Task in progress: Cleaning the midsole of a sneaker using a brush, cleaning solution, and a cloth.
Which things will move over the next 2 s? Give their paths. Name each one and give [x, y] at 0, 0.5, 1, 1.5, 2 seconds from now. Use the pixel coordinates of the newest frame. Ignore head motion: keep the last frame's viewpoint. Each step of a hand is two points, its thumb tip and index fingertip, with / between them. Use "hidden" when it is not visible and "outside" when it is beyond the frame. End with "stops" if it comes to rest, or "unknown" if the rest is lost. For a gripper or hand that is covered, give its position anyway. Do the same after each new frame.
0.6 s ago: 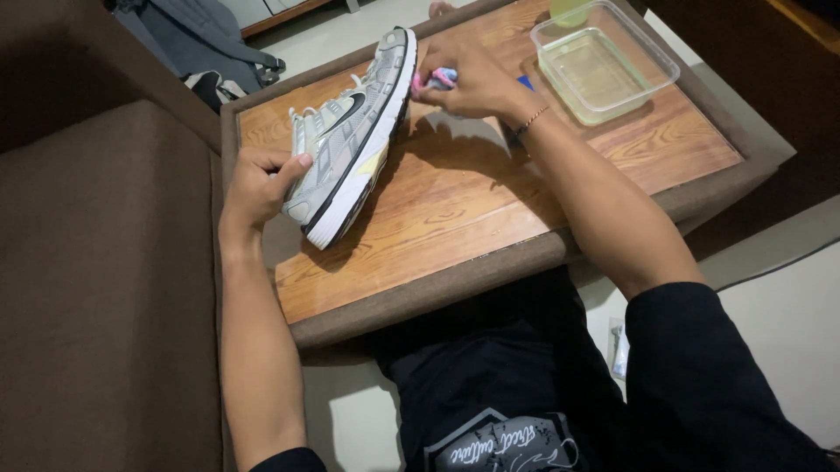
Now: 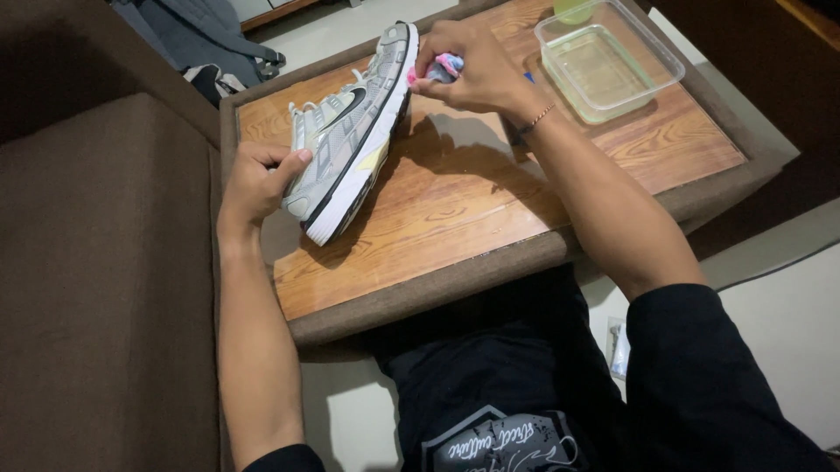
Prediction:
pink and blue cloth: [440, 68] [440, 71] [439, 73] [440, 68] [453, 38]
right hand: [409, 85]/[423, 79] [411, 80]/[419, 79] [409, 82]/[418, 78] [406, 79]/[423, 78] [421, 28]/[421, 44]

